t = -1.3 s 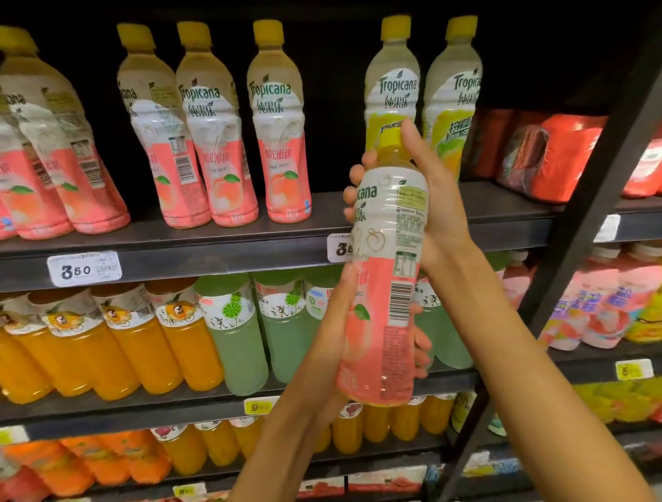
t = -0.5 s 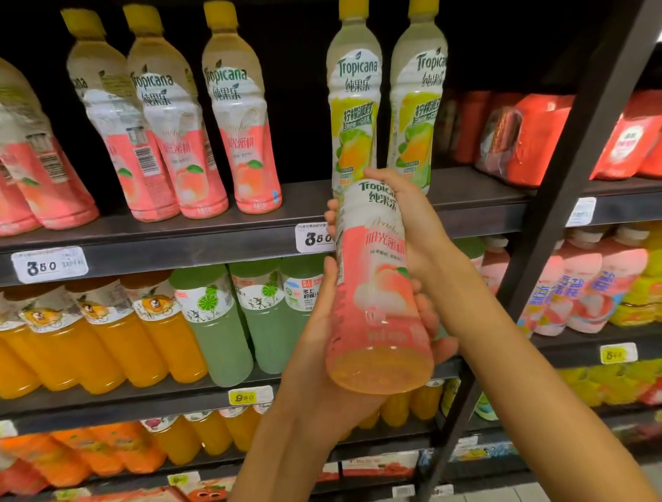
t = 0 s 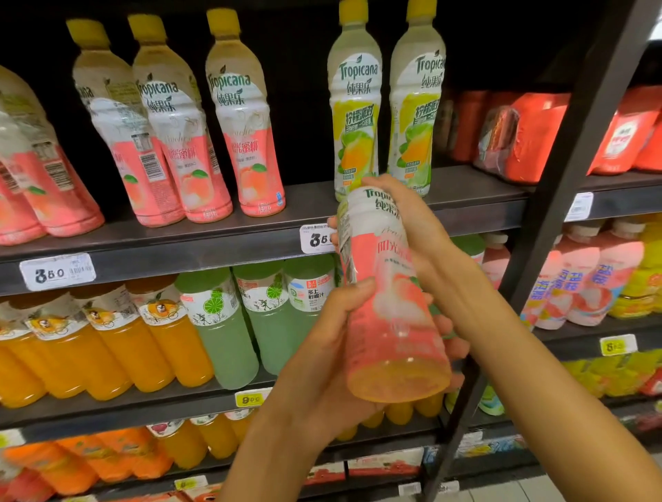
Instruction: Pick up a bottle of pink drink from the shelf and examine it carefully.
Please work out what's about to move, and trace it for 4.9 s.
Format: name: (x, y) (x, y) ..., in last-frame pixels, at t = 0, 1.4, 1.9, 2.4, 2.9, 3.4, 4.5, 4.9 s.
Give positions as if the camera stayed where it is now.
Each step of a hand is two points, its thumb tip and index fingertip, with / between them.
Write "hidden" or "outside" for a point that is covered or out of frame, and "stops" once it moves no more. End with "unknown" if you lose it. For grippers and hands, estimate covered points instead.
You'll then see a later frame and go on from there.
pink peach Tropicana bottle: (385, 277) (348, 254) (350, 255) (340, 232) (347, 234) (353, 231) (360, 259) (347, 249)
left hand: (394, 302)/(449, 307) (357, 303)/(353, 266) (325, 272)/(373, 281) (319, 247)/(370, 270) (347, 266)/(374, 271) (333, 253)/(378, 262) (338, 278)/(383, 287) (370, 295)/(359, 275)
right hand: (360, 181)/(349, 197) (336, 182)/(325, 175) (345, 153)/(322, 165) (353, 133)/(322, 146) (339, 134)/(323, 166) (344, 131)/(326, 147) (374, 166)/(338, 156) (333, 181)/(332, 166)

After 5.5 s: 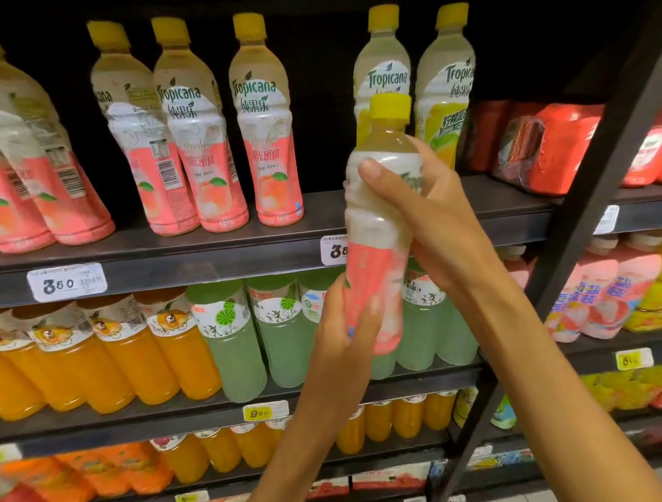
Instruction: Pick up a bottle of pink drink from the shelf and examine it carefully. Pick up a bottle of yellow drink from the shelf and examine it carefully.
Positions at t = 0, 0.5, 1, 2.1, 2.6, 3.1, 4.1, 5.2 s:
pink peach Tropicana bottle: (379, 234) (381, 211) (384, 219) (356, 152) (337, 130) (325, 123) stops
yellow lemon Tropicana bottle: (374, 89) (374, 89) (374, 89) (374, 89) (374, 89) (374, 89) (373, 95) (400, 218)
left hand: (389, 294)/(386, 270) (386, 296)/(355, 254) (388, 300)/(350, 236) (359, 194)/(355, 189) (359, 203)/(321, 162) (350, 198)/(300, 157) (360, 198)/(340, 157) (404, 281)/(404, 262)
right hand: (365, 168)/(363, 148) (407, 148)/(378, 123) (367, 208)/(369, 130) (362, 72)/(337, 84) (326, 72)/(355, 33) (326, 113)/(348, 60) (355, 85)/(387, 55) (402, 130)/(377, 141)

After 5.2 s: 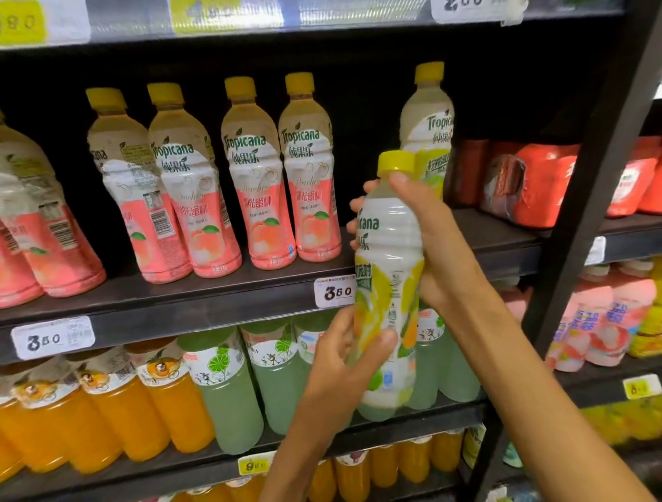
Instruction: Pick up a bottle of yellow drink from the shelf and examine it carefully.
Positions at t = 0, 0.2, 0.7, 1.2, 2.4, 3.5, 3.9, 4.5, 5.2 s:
yellow lemon Tropicana bottle: (388, 282) (379, 278) (379, 299) (392, 311) (387, 272) (375, 281) (381, 280) (377, 272) (377, 284)
left hand: (399, 329)/(398, 307) (352, 306)/(390, 309) (376, 307)/(399, 321) (373, 314)/(423, 322) (414, 361)/(399, 312) (349, 315)/(380, 317) (352, 311)/(394, 307) (366, 304)/(389, 284) (383, 304)/(412, 309)
right hand: (388, 180)/(365, 190) (384, 171)/(360, 188) (369, 189)/(357, 210) (375, 173)/(362, 201) (380, 156)/(356, 159) (378, 185)/(353, 191) (367, 181)/(350, 197) (356, 172)/(349, 191) (367, 171)/(344, 188)

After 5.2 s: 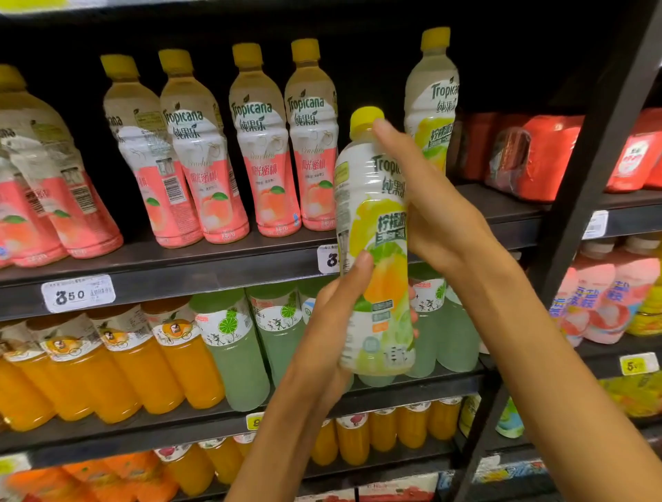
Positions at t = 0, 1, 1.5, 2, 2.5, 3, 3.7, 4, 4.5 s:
yellow lemon Tropicana bottle: (373, 242) (380, 245) (382, 226) (366, 235) (372, 237) (385, 237) (384, 149) (386, 129) (377, 136)
left hand: (378, 258)/(407, 269) (367, 235)/(426, 231) (411, 302)/(393, 266) (370, 304)/(357, 248) (377, 302)/(359, 274) (353, 272)/(377, 263) (400, 204)/(351, 178) (404, 212)/(358, 166) (393, 206)/(354, 169)
right hand: (366, 134)/(344, 151) (359, 163)/(349, 191) (369, 130)/(360, 138) (364, 228)/(346, 155) (359, 158)/(345, 163) (378, 139)/(365, 148) (371, 97)/(398, 80) (377, 89)/(401, 69) (368, 99)/(401, 66)

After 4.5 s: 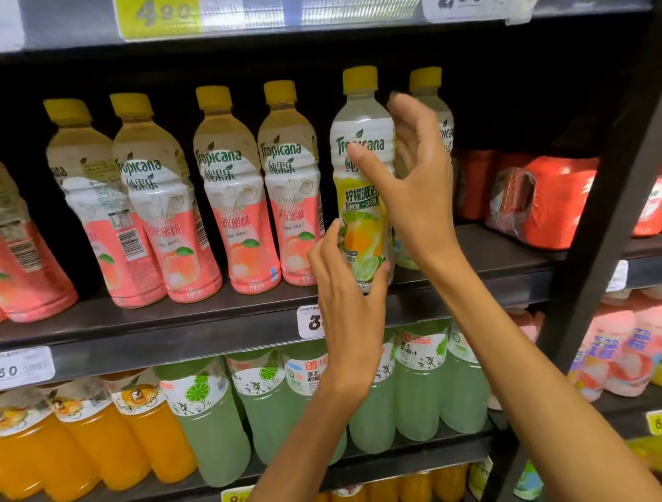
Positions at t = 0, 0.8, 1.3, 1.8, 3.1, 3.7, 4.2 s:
yellow lemon Tropicana bottle: (440, 140) (440, 140) (463, 180) (561, 311) outside outside outside
left hand: (385, 261)/(339, 219) (388, 253)/(341, 210) (460, 273)/(395, 215) (505, 405)/(506, 347) (362, 487)/outside (445, 480)/(416, 412) (445, 459)/(420, 387)
right hand: (352, 146)/(389, 108) (434, 133)/(464, 109) (430, 155)/(468, 121) (496, 141)/(438, 151) (381, 342)/(364, 364) (422, 279)/(400, 268) (476, 371)/(426, 307)

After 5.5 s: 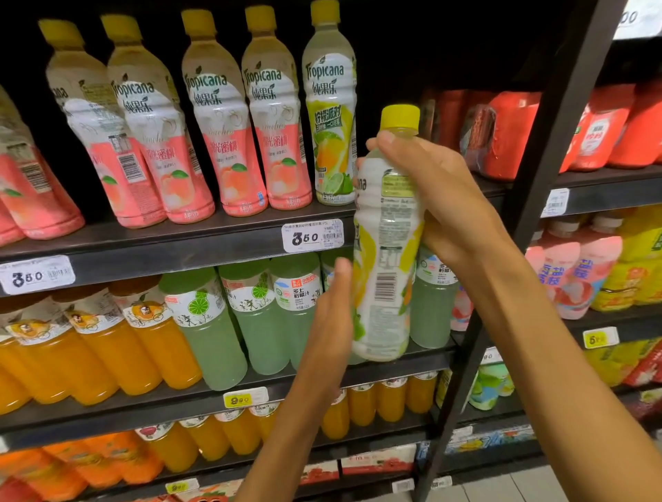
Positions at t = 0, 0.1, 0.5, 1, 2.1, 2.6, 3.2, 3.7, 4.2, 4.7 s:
yellow lemon Tropicana bottle: (386, 236) (381, 236) (385, 239) (387, 228) (393, 261) (400, 277) (404, 291) (394, 249) (418, 270) (401, 258)
left hand: (352, 257)/(388, 259) (375, 261)/(401, 266) (357, 246)/(405, 268) (381, 250)/(403, 255) (375, 274)/(401, 269) (383, 282)/(433, 290) (418, 315)/(441, 313) (405, 312)/(387, 272) (414, 349)/(413, 295) (375, 271)/(427, 286)
right hand: (375, 140)/(362, 155) (378, 128)/(355, 150) (370, 125)/(351, 144) (365, 127)/(356, 151) (382, 161)/(371, 176) (368, 174)/(352, 199) (384, 193)/(369, 220) (374, 250)/(375, 190) (422, 233)/(378, 185) (405, 152)/(371, 160)

